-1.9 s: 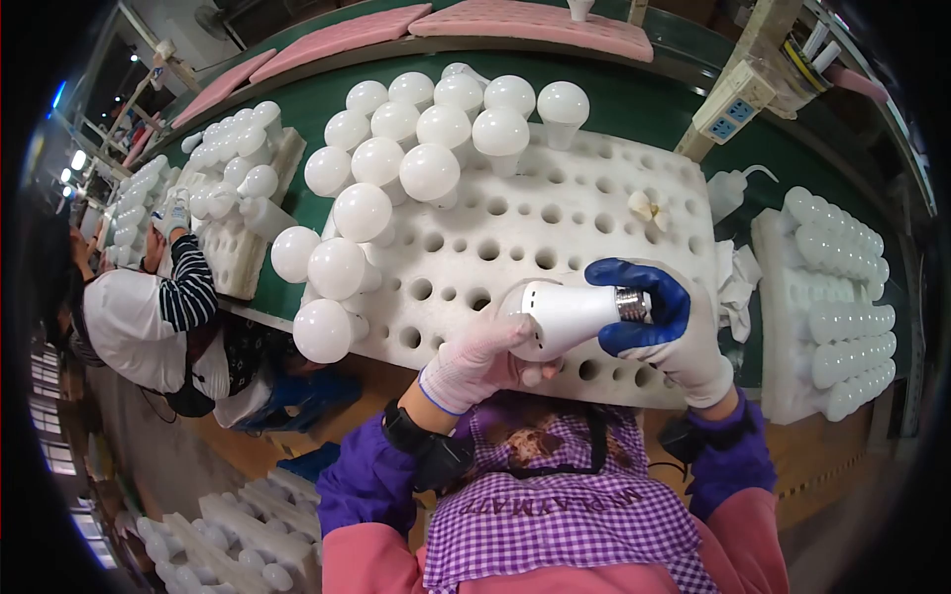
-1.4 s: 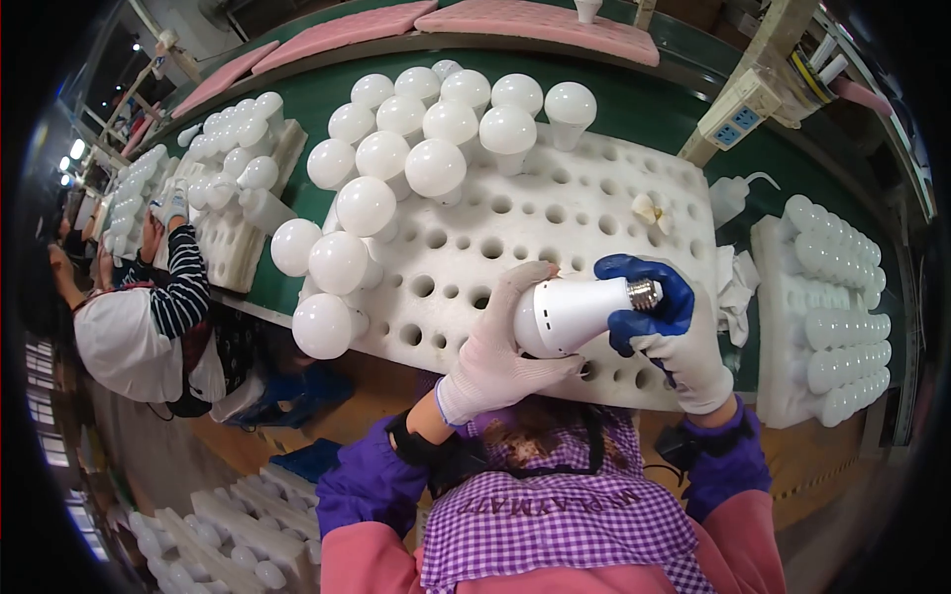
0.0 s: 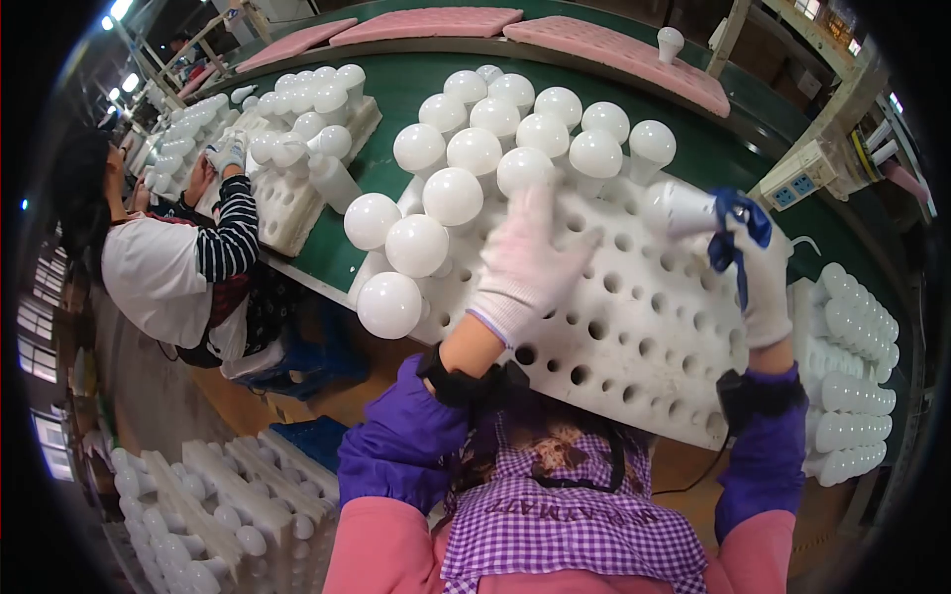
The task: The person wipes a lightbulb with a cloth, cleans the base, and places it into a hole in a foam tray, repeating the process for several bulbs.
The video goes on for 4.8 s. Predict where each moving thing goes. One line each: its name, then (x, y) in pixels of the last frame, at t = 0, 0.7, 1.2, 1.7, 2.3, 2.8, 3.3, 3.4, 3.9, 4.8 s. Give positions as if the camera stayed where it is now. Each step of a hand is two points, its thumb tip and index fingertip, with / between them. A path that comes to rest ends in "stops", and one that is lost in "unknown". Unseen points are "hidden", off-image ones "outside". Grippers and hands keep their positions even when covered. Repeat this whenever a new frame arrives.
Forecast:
white LED bulb: (681, 211) (436, 78) stops
white LED bulb: (526, 172) (592, 287) (607, 327) (615, 324) (696, 193) (656, 109) hidden hidden hidden hidden
white LED bulb: (391, 304) (391, 304) (391, 304) (391, 304) (391, 304) (443, 312) (566, 333) (571, 337) (591, 334) (607, 331)
left hand: (590, 232)/(560, 179) (611, 319)/(560, 242) (574, 321)/(590, 305) (606, 377)/(586, 281) (533, 324)/(516, 275) (467, 356)/(403, 265) (569, 368)/(546, 291) (565, 359)/(554, 304) (556, 316)/(577, 312) (588, 387)/(576, 294)
right hand: (723, 217)/(718, 196) (660, 285)/(629, 275) (632, 360)/(642, 295) (643, 345)/(644, 293) (732, 215)/(729, 193) (612, 334)/(578, 289) (607, 356)/(601, 308) (608, 366)/(608, 307) (619, 351)/(621, 303) (633, 345)/(633, 300)

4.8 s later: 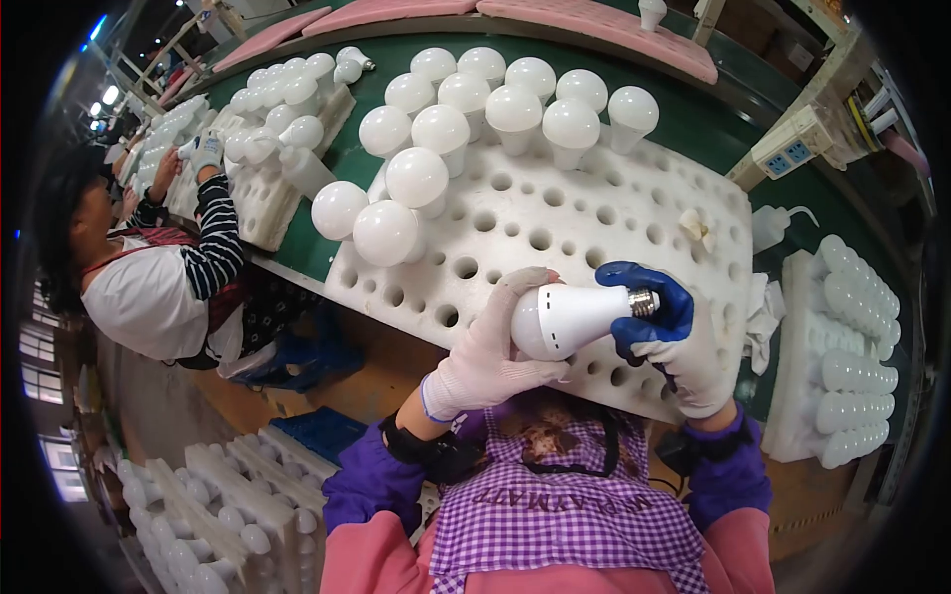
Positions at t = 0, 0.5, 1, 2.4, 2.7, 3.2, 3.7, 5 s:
white LED bulb: (571, 318) (703, 128) (550, 48) stops
white LED bulb: (388, 233) (391, 233) (494, 282) (544, 312) (551, 309) (551, 310) (553, 290) (575, 318)
small yellowish-white cleaning wad: (695, 227) (695, 227) (695, 227) (695, 227) (695, 227) (695, 227) (696, 223) (626, 282)
left hand: (565, 373)/(549, 274) (424, 256)/(386, 201) (505, 320)/(438, 242) (549, 363)/(528, 272) (561, 362)/(528, 271) (566, 351)/(535, 280) (546, 302)/(536, 277) (588, 353)/(563, 285)
right hand: (611, 328)/(610, 278) (731, 149)/(728, 133) (573, 280)/(543, 266) (590, 326)/(584, 272) (620, 286)/(592, 271) (626, 298)/(613, 261) (684, 243)/(693, 215) (628, 311)/(624, 290)

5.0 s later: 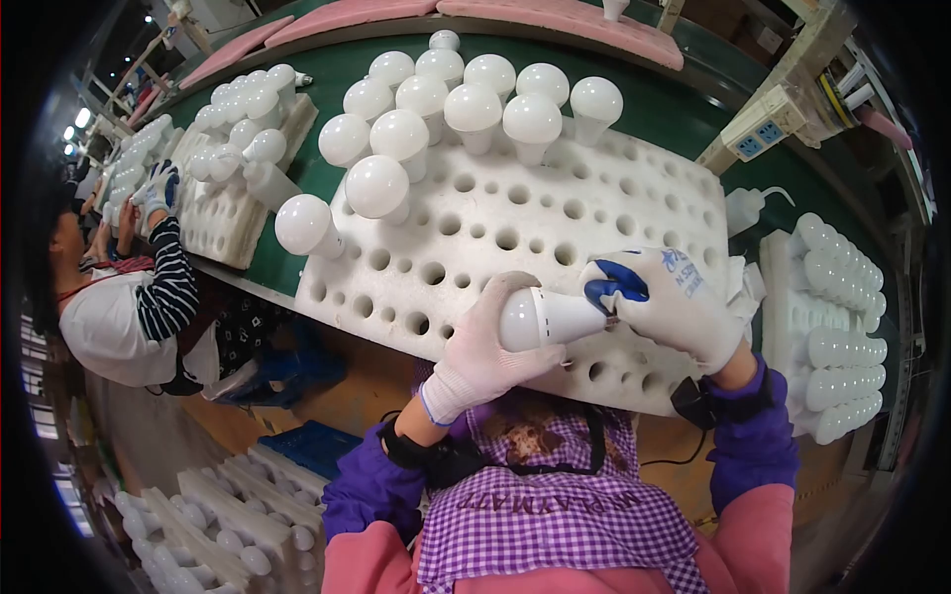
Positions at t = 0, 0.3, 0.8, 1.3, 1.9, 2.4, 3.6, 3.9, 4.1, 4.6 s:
white LED bulb: (547, 318) (543, 320) (530, 286) (532, 288) (538, 287) (543, 291) (585, 308) (567, 313) (574, 313) (652, 330)
small yellowish-white cleaning wad: (596, 278) (609, 271) (582, 249) (610, 256) (605, 260) (639, 256) (635, 218) (634, 213) (644, 225) (644, 225)
white cloth: (744, 290) (744, 290) (744, 290) (744, 290) (744, 290) (744, 290) (744, 290) (744, 290) (760, 306) (775, 323)
left hand: (561, 353)/(532, 285) (546, 351)/(529, 286) (531, 294)/(519, 273) (475, 269)/(547, 273) (497, 284)/(500, 249) (557, 340)/(514, 260) (559, 345)/(574, 301) (557, 352)/(550, 282) (576, 344)/(551, 278) (634, 297)/(640, 316)
right hand: (599, 308)/(595, 286) (626, 282)/(611, 269) (595, 280)/(601, 241) (608, 287)/(619, 240) (611, 268)/(603, 246) (630, 281)/(642, 247) (618, 280)/(623, 254) (628, 229)/(639, 198) (725, 265)/(735, 234) (761, 349)/(772, 323)

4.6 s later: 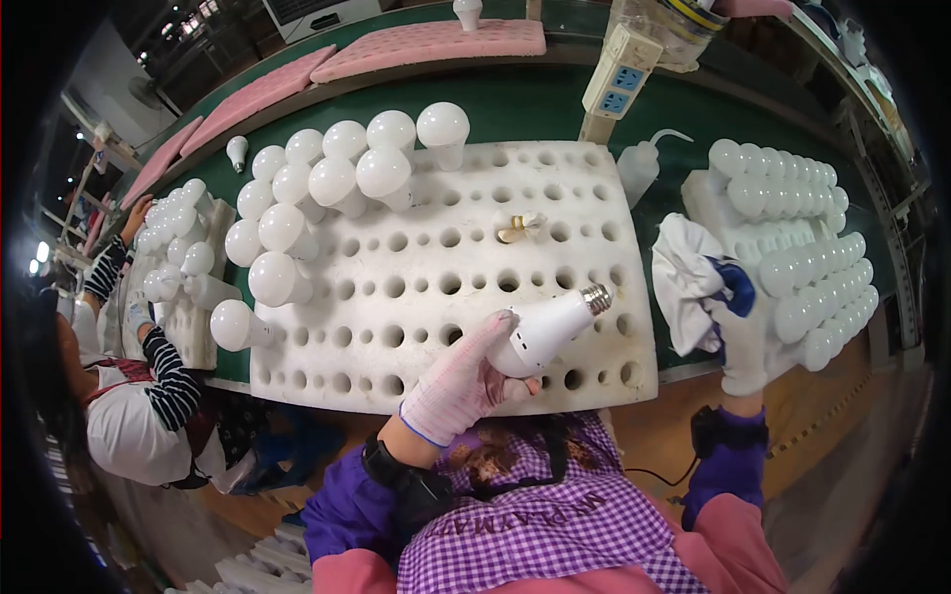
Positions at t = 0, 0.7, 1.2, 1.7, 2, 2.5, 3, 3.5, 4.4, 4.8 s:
white LED bulb: (541, 333) (579, 316) (581, 326) (569, 340) (561, 349) (531, 324) (529, 323) (525, 330) (494, 323) (462, 321)
white cloth: (688, 278) (625, 274) (635, 291) (616, 297) (610, 304) (693, 279) (664, 255) (670, 274) stops
left hand: (499, 309)/(532, 321) (598, 339)/(561, 280) (592, 367)/(569, 294) (577, 376)/(551, 301) (542, 335)/(559, 323) (509, 332)/(514, 303) (542, 367)/(494, 292) (541, 371)/(491, 313) (518, 356)/(454, 307) (497, 352)/(423, 302)
right hand: (698, 306)/(703, 274) (622, 294)/(650, 255) (623, 324)/(631, 294) (627, 319)/(621, 287) (615, 325)/(616, 276) (698, 283)/(700, 254) (642, 308)/(660, 245) (545, 334)/(547, 302) (512, 344)/(511, 289) (500, 328)/(494, 280)

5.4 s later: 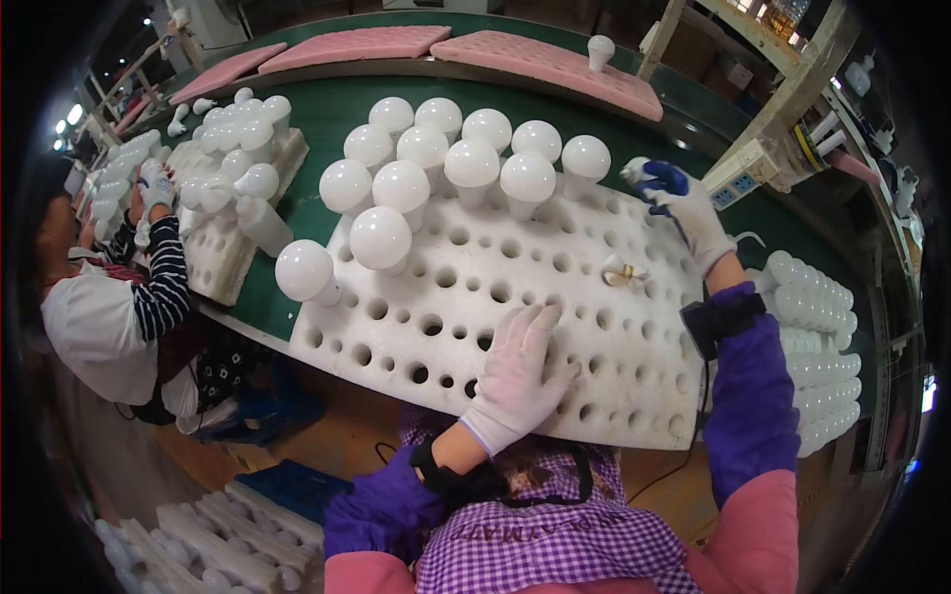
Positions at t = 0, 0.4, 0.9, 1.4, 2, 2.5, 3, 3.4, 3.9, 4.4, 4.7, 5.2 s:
white LED bulb: (637, 172) (365, 124) stops
white LED bulb: (584, 163) (584, 156) (528, 336) (540, 346) (536, 353) (540, 353) (536, 351) (527, 342) (543, 329) (543, 335) (544, 336) (538, 329)
small yellowish-white cleaning wad: (623, 272) (623, 272) (623, 272) (623, 272) (623, 272) (623, 272) (623, 272) (622, 277) (580, 287) (561, 315) (563, 313) (584, 287)
left hand: (568, 366)/(553, 306) (569, 366)/(558, 311) (490, 313)/(507, 300) (507, 354)/(514, 312) (534, 382)/(517, 322) (492, 332)/(533, 338) (482, 329)/(536, 333) (466, 326)/(526, 325) (502, 328)/(538, 324) (532, 335)/(543, 329) (530, 335)/(542, 326) (490, 327)/(540, 321)
right hand: (648, 193)/(643, 167) (585, 188)/(575, 155) (562, 365)/(548, 296) (583, 363)/(570, 306) (581, 366)/(572, 312) (588, 321)/(566, 311) (591, 311)/(566, 297) (642, 268)/(653, 240) (588, 318)/(595, 277) (575, 334)/(578, 294) (580, 325)/(588, 292) (586, 314)/(600, 277)

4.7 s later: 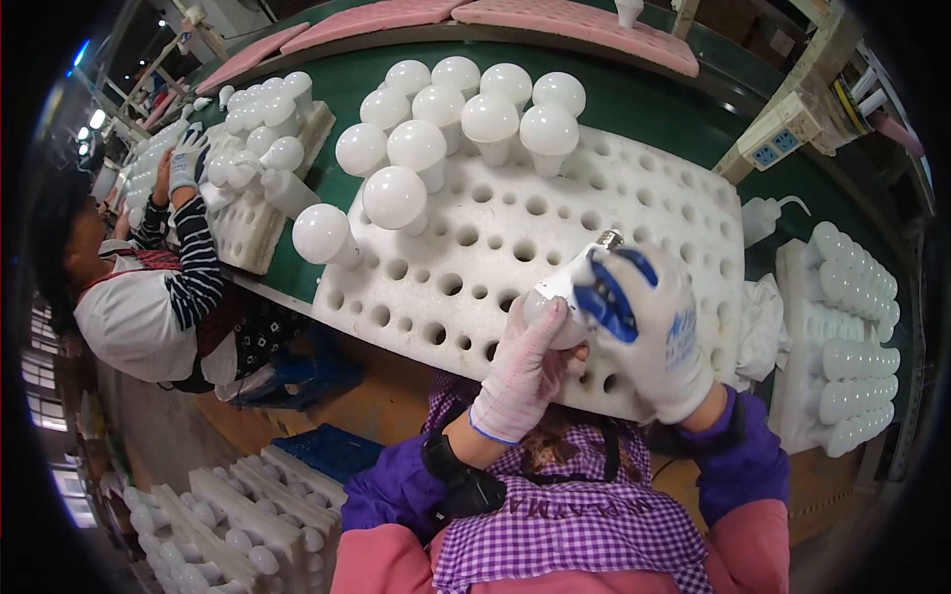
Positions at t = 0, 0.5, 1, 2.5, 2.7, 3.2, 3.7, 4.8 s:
white LED bulb: (563, 298) (558, 290) (554, 295) (716, 352) (723, 347) (716, 331) (703, 337) (713, 360)
small yellowish-white cleaning wad: (585, 273) (607, 245) (669, 195) (685, 215) stops
white cloth: (761, 327) (761, 327) (761, 327) (767, 378) (765, 369) (761, 362) (792, 335) (781, 327)
left hand: (546, 296)/(564, 288) (505, 287)/(562, 282) (569, 343)/(512, 270) (683, 320)/(712, 340) (717, 355)/(707, 331) (705, 377)/(691, 304) (684, 382)/(689, 302) (696, 352)/(703, 342)
right hand: (599, 287)/(608, 251) (605, 274)/(621, 233) (671, 211)/(682, 186) (737, 382)/(751, 342) (731, 362)/(739, 324) (713, 358)/(727, 326) (774, 358)/(788, 335) (717, 388)/(734, 338)

